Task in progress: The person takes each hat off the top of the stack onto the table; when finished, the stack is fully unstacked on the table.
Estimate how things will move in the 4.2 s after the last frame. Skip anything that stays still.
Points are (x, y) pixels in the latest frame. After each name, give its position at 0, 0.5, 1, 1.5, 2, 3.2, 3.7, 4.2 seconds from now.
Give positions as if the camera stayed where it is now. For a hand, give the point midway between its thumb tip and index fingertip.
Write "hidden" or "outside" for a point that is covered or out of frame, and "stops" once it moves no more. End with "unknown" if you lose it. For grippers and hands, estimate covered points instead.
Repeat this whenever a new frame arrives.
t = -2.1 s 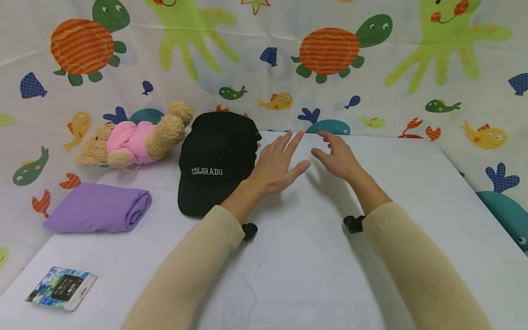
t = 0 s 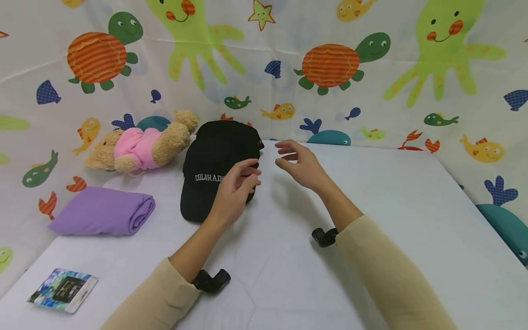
left hand: (251, 168) (218, 171) (192, 181) (184, 193) (177, 205) (183, 214) stops
right hand: (271, 152) (265, 156) (257, 155) (247, 156) (248, 153) (246, 154) (246, 153) (246, 149)

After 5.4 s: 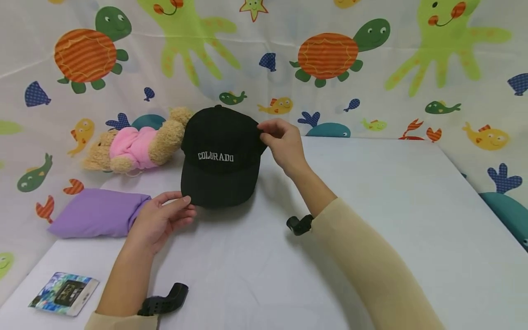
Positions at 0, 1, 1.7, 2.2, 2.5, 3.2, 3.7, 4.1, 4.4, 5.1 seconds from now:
black COLORADO cap: (220, 157) (233, 147) (261, 133) (276, 133) (287, 135) (308, 140) (317, 142) (324, 146) (332, 147) (344, 149)
left hand: (181, 197) (195, 185) (222, 173) (239, 172) (251, 174) (272, 178) (282, 180) (291, 183) (299, 184) (313, 185)
right hand: (256, 130) (274, 116) (302, 106) (317, 105) (326, 107) (348, 114) (356, 117) (363, 119) (369, 121) (382, 125)

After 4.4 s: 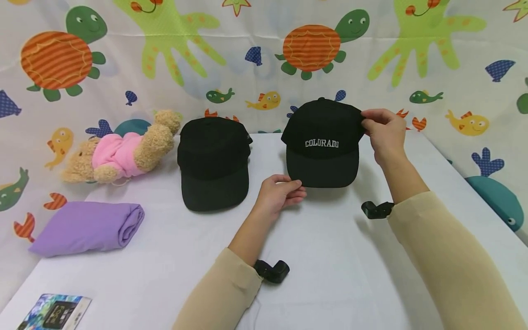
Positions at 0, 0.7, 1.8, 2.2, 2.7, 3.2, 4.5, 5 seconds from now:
black COLORADO cap: (323, 143) (334, 144) (366, 151) (371, 154) (371, 155) (378, 157) (378, 155) (386, 153)
left hand: (292, 181) (307, 182) (342, 189) (347, 187) (348, 187) (357, 186) (353, 190) (339, 195)
right hand: (358, 115) (370, 118) (403, 124) (411, 131) (401, 129) (412, 133) (385, 139) (398, 139)

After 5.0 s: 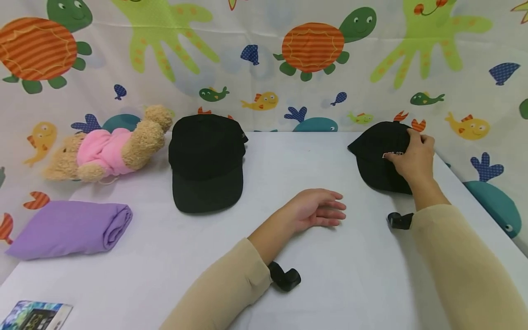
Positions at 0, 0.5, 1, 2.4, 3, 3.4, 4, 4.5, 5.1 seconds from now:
black COLORADO cap: (386, 156) (391, 154) (398, 152) (398, 151) (406, 151) stops
left hand: (337, 198) (320, 204) (305, 204) (274, 212) (257, 206) (242, 198) (212, 187) (195, 181) (179, 178)
right hand: (398, 140) (407, 139) (415, 137) (404, 125) (364, 123) (337, 126) (307, 129) (285, 129) (264, 131)

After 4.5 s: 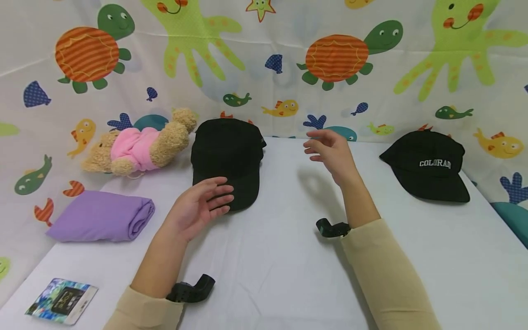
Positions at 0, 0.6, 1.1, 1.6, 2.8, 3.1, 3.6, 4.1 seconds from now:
left hand: (215, 182) (201, 177) (189, 176) (187, 181) (187, 194) (192, 191) (190, 189) (187, 185)
right hand: (304, 137) (283, 137) (274, 146) (265, 149) (252, 146) (251, 149) stops

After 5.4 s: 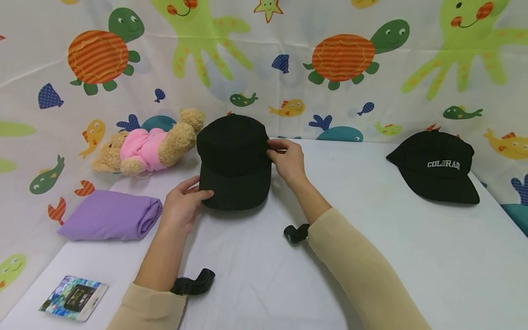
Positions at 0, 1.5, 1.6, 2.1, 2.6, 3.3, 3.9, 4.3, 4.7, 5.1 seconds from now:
plain black cap: (234, 163) (245, 159) (247, 159) (260, 160) (268, 158) (279, 158) (290, 157) (300, 157) (312, 159) (320, 160)
left hand: (201, 184) (213, 186) (215, 186) (227, 187) (235, 185) (246, 184) (256, 182) (266, 182) (279, 182) (287, 183)
right hand: (263, 146) (277, 142) (279, 142) (290, 144) (299, 141) (311, 141) (322, 142) (333, 143) (345, 146) (352, 147)

